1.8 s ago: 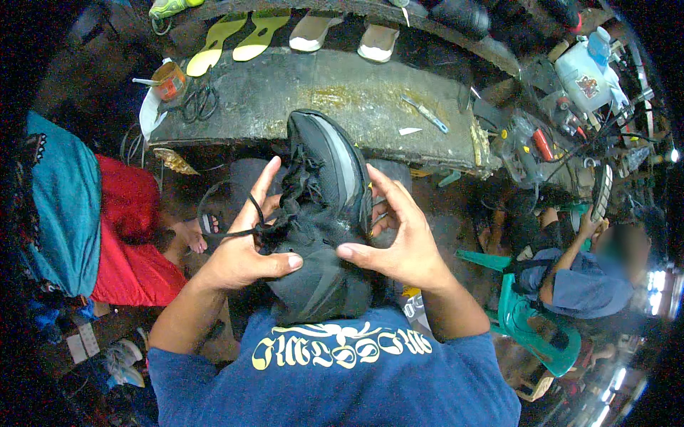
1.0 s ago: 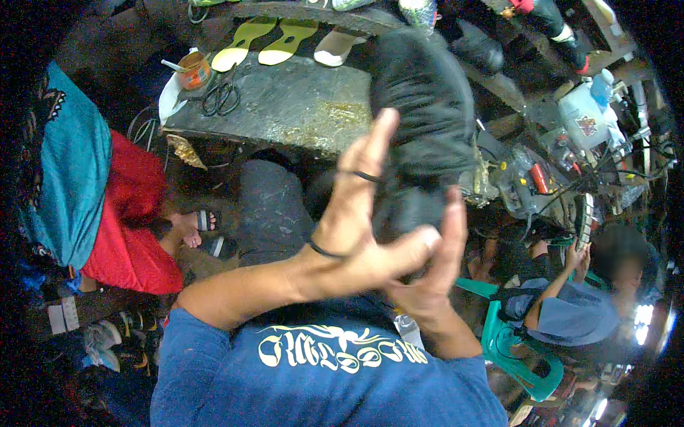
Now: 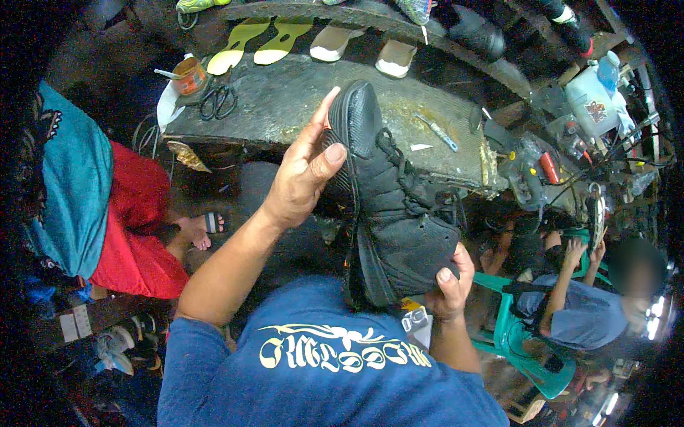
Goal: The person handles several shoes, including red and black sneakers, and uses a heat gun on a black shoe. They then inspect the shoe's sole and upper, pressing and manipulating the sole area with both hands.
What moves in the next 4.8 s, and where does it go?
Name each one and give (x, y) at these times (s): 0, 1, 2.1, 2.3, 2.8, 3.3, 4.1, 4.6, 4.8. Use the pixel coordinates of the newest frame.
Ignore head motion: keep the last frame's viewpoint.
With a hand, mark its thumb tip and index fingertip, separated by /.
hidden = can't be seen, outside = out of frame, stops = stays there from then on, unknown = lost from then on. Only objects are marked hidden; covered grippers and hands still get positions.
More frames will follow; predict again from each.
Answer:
black high-top sneaker with a loose sole: (393, 208) (387, 180) (450, 216) (453, 208) (445, 208) (420, 203) stops
left hand: (341, 146)/(338, 93) (352, 211)/(308, 143) (291, 207)/(295, 200) (317, 215)/(316, 196) (338, 140)/(395, 138) (330, 144)/(396, 145) (340, 143)/(398, 140) (356, 152)/(380, 134) (347, 149)/(388, 142)
right hand: (433, 275)/(432, 251) (414, 238)/(438, 219) (492, 250)/(495, 235) (495, 255)/(499, 237) (483, 269)/(493, 248) (465, 262)/(477, 240) (460, 259)/(471, 239) stops

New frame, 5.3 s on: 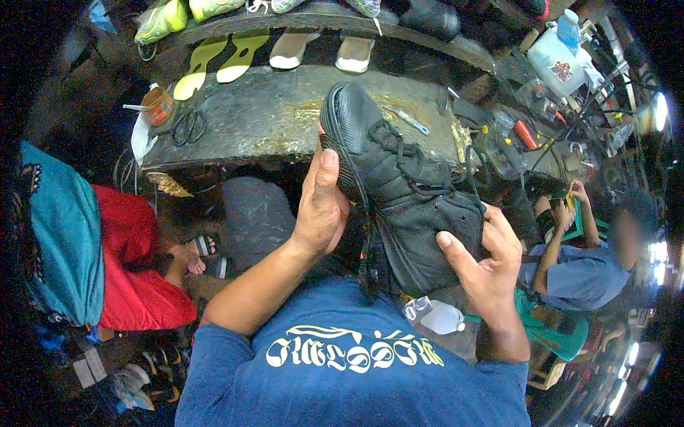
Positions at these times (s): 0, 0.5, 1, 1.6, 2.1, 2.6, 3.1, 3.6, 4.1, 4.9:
black high-top sneaker with a loose sole: (398, 194) (400, 197) (403, 199) (400, 198) (405, 192) (407, 190) (427, 147) (403, 193) (340, 209) (365, 215)
left hand: (318, 150)/(356, 136) (368, 177)/(333, 136) (379, 198)/(329, 129) (380, 201)/(327, 128) (365, 191)/(323, 124) (340, 155)/(324, 105) (347, 238)/(361, 228) (292, 238)/(322, 257) (337, 205)/(331, 184) (373, 254)/(317, 190)
right hand: (442, 241)/(454, 221) (446, 221)/(448, 210) (450, 219)/(450, 210) (443, 221)/(446, 212) (446, 240)/(452, 218) (438, 252)/(453, 234) (516, 238)/(526, 231) (480, 249)/(473, 230) (392, 301)/(389, 259) (389, 186)/(379, 156)

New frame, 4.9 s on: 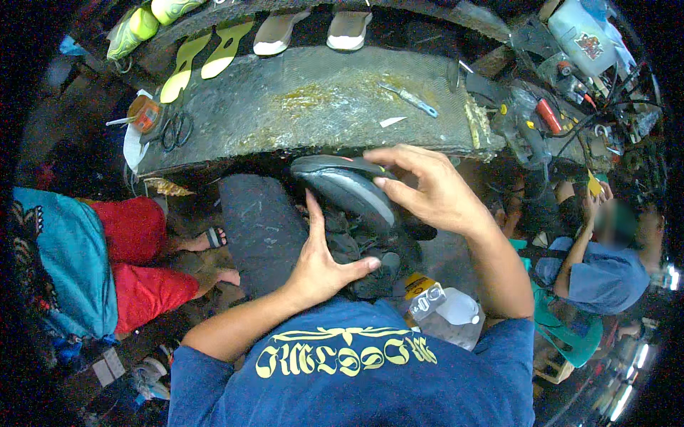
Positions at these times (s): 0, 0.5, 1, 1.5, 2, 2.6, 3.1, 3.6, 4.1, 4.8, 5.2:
black high-top sneaker with a loose sole: (358, 219) (371, 216) (351, 215) (340, 224) (337, 224) (334, 229) (333, 228) (335, 224) (335, 222) (330, 227) (334, 231)
left hand: (370, 260)/(307, 189) (371, 196)/(361, 167) (341, 196)/(330, 166) (327, 207)/(320, 176) (322, 206)/(317, 174) (318, 210)/(313, 181) (314, 203)/(311, 178) (316, 195)/(311, 172) (313, 189)/(306, 167) (291, 213)/(288, 169) (298, 217)/(299, 182)
right hand: (384, 185)/(371, 150) (396, 175)/(384, 155) (377, 178)/(363, 157) (366, 187)/(347, 168) (366, 187)/(345, 169) (364, 187)/(341, 171) (361, 184)/(339, 167) (359, 178)/(342, 164) (353, 176)/(337, 157) (370, 237)/(352, 183) (376, 215)/(365, 194)

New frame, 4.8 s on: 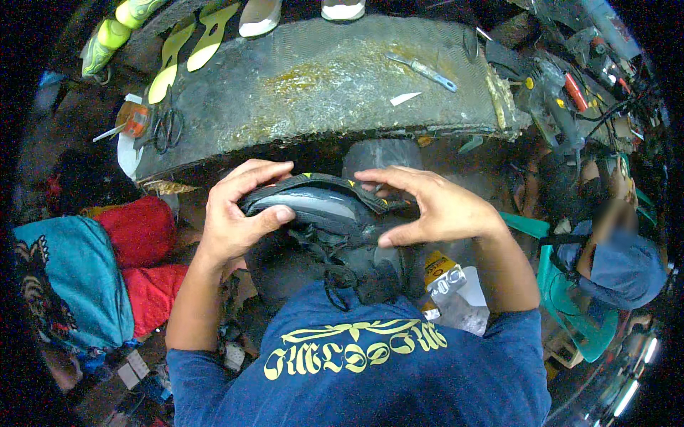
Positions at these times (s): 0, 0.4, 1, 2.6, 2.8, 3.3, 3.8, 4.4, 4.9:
black high-top sneaker with a loose sole: (337, 230) (342, 233) (350, 235) (350, 239) (349, 238) (349, 227) (369, 229) (379, 220) (380, 208)
left hand: (292, 217)/(285, 165) (300, 221)/(299, 179) (317, 223)/(316, 185) (324, 217)/(318, 194) (323, 214)/(317, 194) (319, 196)/(317, 175) (353, 202)/(374, 173) (346, 270)/(335, 270) (275, 247)/(313, 198)
right hand: (383, 238)/(361, 175) (389, 212)/(376, 187) (378, 206)/(370, 187) (381, 208)/(370, 196) (379, 207)/(368, 195) (376, 202)/(366, 185) (393, 201)/(366, 148) (415, 221)/(380, 158) (450, 215)/(408, 142)

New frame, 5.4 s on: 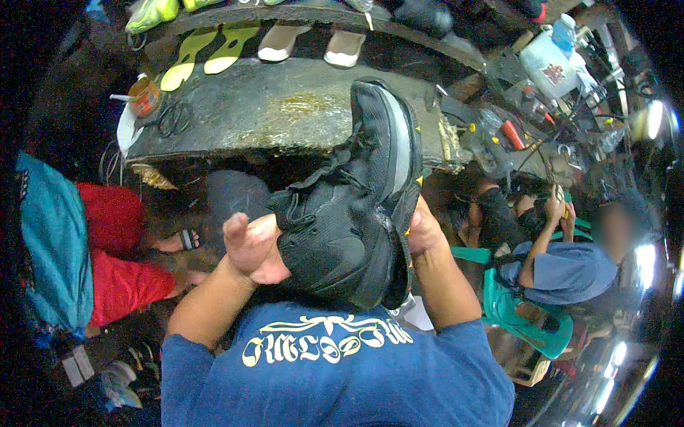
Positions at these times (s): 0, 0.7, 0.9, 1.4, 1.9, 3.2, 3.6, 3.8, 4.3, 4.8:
black high-top sneaker with a loose sole: (358, 203) (347, 209) (339, 215) (326, 227) (319, 237) (302, 236) (311, 211) (310, 207) (310, 212) (316, 202)
left hand: (230, 206)/(328, 196) (255, 205)/(332, 193) (256, 216)/(339, 198) (259, 213)/(325, 209) (277, 211)/(341, 215) (303, 241)/(331, 237) (312, 241)/(350, 245) (314, 237)/(351, 233) (306, 225)/(319, 215) (316, 210)/(330, 206)
right hand: (416, 220)/(373, 154) (397, 191)/(402, 182) (392, 186)/(397, 176) (368, 205)/(376, 179) (354, 224)/(360, 189) (332, 233)/(334, 187) (368, 119)/(334, 81) (356, 108)/(314, 81) (341, 137)/(314, 97) (352, 131)/(332, 90)

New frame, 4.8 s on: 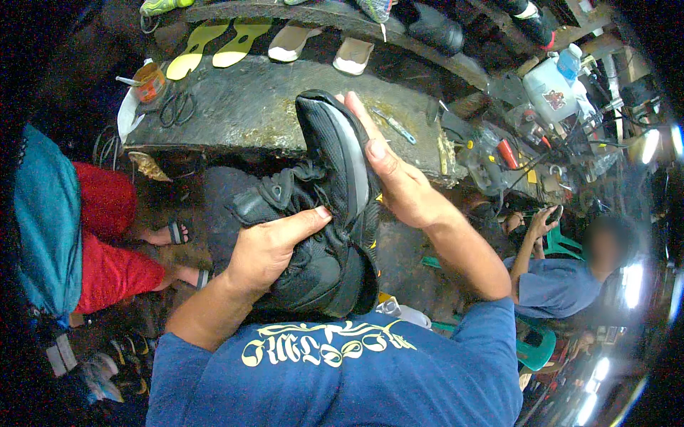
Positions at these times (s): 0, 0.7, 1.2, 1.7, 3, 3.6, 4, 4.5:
black high-top sneaker with a loose sole: (324, 208) (331, 203) (333, 201) (339, 205) (328, 192) (314, 178) (313, 185) (323, 197)
left hand: (322, 215)/(335, 212) (327, 209)/(335, 201) (327, 212)/(340, 209) (345, 217)/(362, 216) (345, 183)/(364, 180) (335, 189)/(368, 181) (339, 186)/(364, 168) (343, 219)/(363, 209)
right hand: (369, 142)/(348, 99) (369, 160)/(373, 85) (373, 192)/(383, 87) (388, 207)/(385, 106) (356, 213)/(382, 124) (350, 203)/(348, 122) (359, 172)/(354, 133) (408, 135)/(377, 117)

